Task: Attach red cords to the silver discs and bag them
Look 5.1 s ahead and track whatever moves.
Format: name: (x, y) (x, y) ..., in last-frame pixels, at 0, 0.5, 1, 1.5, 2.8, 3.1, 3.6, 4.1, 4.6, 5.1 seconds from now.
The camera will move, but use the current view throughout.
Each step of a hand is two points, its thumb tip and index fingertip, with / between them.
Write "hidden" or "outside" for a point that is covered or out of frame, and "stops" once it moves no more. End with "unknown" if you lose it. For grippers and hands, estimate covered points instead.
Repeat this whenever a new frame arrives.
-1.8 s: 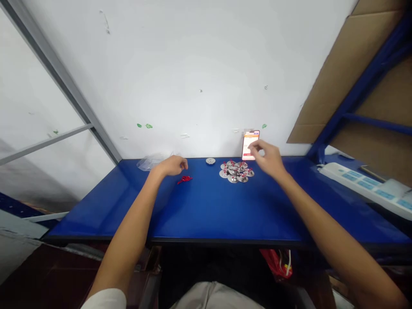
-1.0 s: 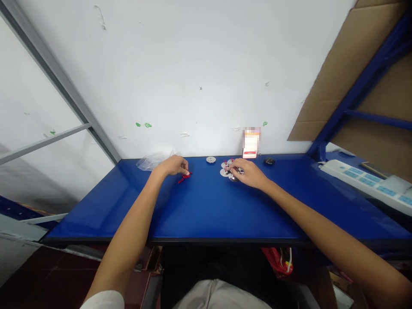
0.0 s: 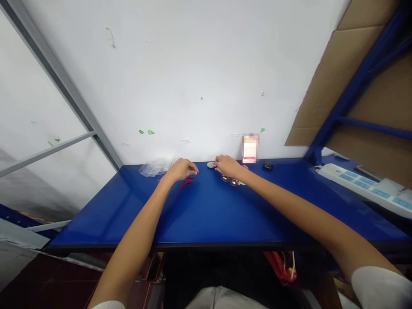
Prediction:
silver disc: (212, 164) (218, 162) (221, 170) (221, 171) (220, 170) (220, 170) (220, 169) (221, 168) (236, 169) (234, 170)
red cord: (195, 173) (196, 169) (214, 170) (216, 169) (216, 170) (217, 170) (218, 170) (221, 170) (232, 167) (233, 165)
left hand: (196, 173)/(199, 173) (198, 168)/(200, 169) (217, 171)/(217, 169) (217, 170)/(218, 168) (216, 171)/(219, 170) (217, 171)/(219, 171) (219, 169)/(219, 170) (221, 170)/(218, 171) (210, 162)/(212, 162) (188, 170)/(186, 174)
right hand: (215, 168)/(213, 166) (218, 162)/(218, 163) (226, 171)/(220, 172) (225, 172)/(219, 172) (225, 172)/(219, 173) (224, 173)/(219, 173) (224, 173)/(218, 173) (222, 170)/(219, 168) (235, 163)/(232, 166) (236, 165)/(234, 167)

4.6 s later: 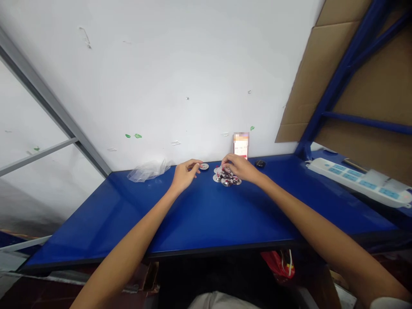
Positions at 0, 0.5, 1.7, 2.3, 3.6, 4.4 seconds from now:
silver disc: (204, 167) (204, 167) (206, 165) (207, 169) (222, 170) (223, 170)
red cord: hidden hidden (185, 167) (204, 169) (222, 164) hidden
left hand: (200, 164)/(203, 163) (179, 174)/(178, 177) (186, 170)/(187, 169) (205, 169)/(206, 167) (197, 162)/(198, 162) (180, 183)/(179, 181)
right hand: (226, 164)/(224, 166) (227, 166)/(226, 167) (208, 168)/(208, 168) (211, 172)/(205, 170) (224, 163)/(223, 165) (230, 162)/(230, 163)

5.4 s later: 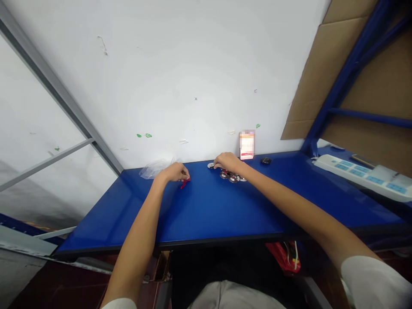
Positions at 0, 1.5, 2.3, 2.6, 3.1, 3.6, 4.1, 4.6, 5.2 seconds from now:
silver disc: (211, 165) (209, 162) (222, 173) (223, 173) (220, 172) stops
red cord: (186, 180) (195, 167) (219, 171) stops
left hand: (186, 179)/(188, 181) (197, 167)/(200, 167) (221, 174)/(220, 173) (222, 174)/(222, 175) (221, 173)/(221, 174) (222, 172)/(223, 172) (220, 174)/(218, 170) (222, 174)/(221, 174) (219, 173)/(215, 170)
right hand: (215, 167)/(215, 166) (210, 161)/(210, 161) (224, 171)/(219, 172) (223, 174)/(221, 176) (222, 169)/(224, 177) (222, 170)/(225, 176) (220, 171)/(223, 175) stops

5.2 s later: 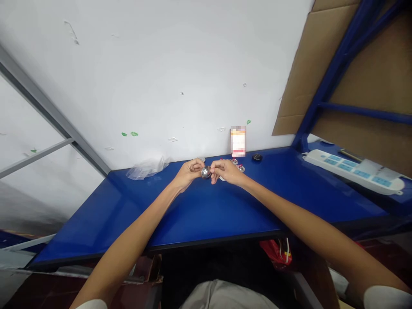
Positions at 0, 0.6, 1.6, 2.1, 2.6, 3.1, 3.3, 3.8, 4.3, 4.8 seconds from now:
silver disc: (205, 173) (204, 172) (207, 164) (222, 156) hidden hidden hidden hidden hidden hidden
red cord: (210, 172) (209, 171) (209, 166) (227, 157) hidden hidden hidden hidden hidden hidden
red cord: hidden hidden hidden hidden hidden (177, 181) (178, 176) (182, 168) (186, 168) (201, 165)
left hand: (207, 172)/(204, 169) (207, 173)/(207, 171) (206, 168)/(206, 171) (195, 169)/(189, 176) (183, 165)/(179, 171) (178, 184)/(179, 180) (177, 178)/(180, 178) (186, 169)/(185, 168) (186, 170)/(190, 170) (202, 166)/(205, 164)
right hand: (207, 171)/(211, 175) (208, 167)/(212, 173) (210, 168)/(210, 171) (223, 157)/(226, 161) (229, 157)/(231, 155) (223, 158)/(221, 159) (216, 164)/(214, 165) (202, 162)/(204, 163) (203, 163)/(206, 163) (210, 168)/(209, 166)

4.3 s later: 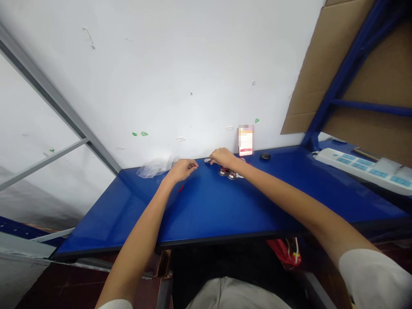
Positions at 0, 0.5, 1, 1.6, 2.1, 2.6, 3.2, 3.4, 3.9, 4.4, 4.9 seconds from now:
silver disc: (212, 160) (217, 162) (215, 171) (216, 169) (219, 168) (219, 168) (217, 169) (218, 168) (216, 169) (226, 165) (224, 169)
red cord: (194, 167) (210, 163) (211, 165) (212, 164) (216, 166) (215, 168) (215, 169) (216, 168) (217, 171) (223, 163) (222, 166)
left hand: (195, 169)/(198, 168) (211, 164)/(213, 163) (212, 165)/(210, 161) (214, 166)/(212, 164) (217, 168)/(218, 168) (216, 170)/(217, 169) (217, 172)/(216, 171) (218, 168)/(216, 168) (218, 170)/(214, 169) (218, 164)/(217, 162) (222, 171)/(221, 170)
right hand: (211, 161)/(214, 161) (219, 166)/(218, 165) (222, 170)/(217, 172) (222, 170)/(216, 168) (222, 169)/(216, 167) (223, 169)/(216, 168) (219, 171)/(215, 166) (219, 169)/(215, 167) (219, 168)/(216, 169) (228, 161)/(226, 164) (226, 166)/(223, 168)

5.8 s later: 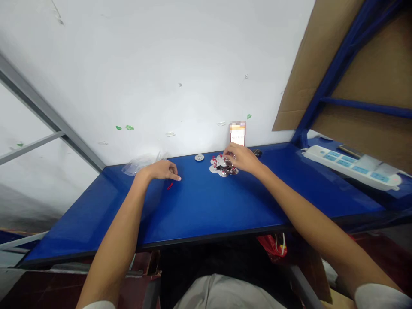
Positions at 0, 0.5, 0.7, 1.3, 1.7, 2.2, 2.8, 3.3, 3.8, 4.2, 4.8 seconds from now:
silver disc: (200, 157) (200, 157) (200, 157) (197, 159) (196, 159) (205, 162) (201, 158) (202, 162) (201, 163) (201, 162) (203, 165)
red cord: (170, 186) (169, 185) (176, 177) (186, 163) (188, 160) (199, 160) (198, 160) (200, 159) (201, 161) (201, 164) (207, 166)
left hand: (180, 181)/(176, 177) (170, 188)/(167, 185) (179, 181)/(177, 178) (189, 166)/(188, 165) (190, 159)/(190, 160) (202, 162)/(203, 158) (199, 161)/(200, 160) (199, 161)/(199, 161) (202, 160)/(200, 162) (203, 163)/(201, 162) (195, 156)/(195, 158)
right hand: (228, 156)/(225, 158) (224, 158)/(220, 159) (216, 158)/(213, 159) (201, 159)/(198, 154) (199, 157)/(198, 157) (204, 157)/(208, 157) (200, 160)/(205, 158) (202, 164)/(202, 160) (204, 163)/(202, 161) (203, 163)/(202, 161) (207, 163)/(208, 165)

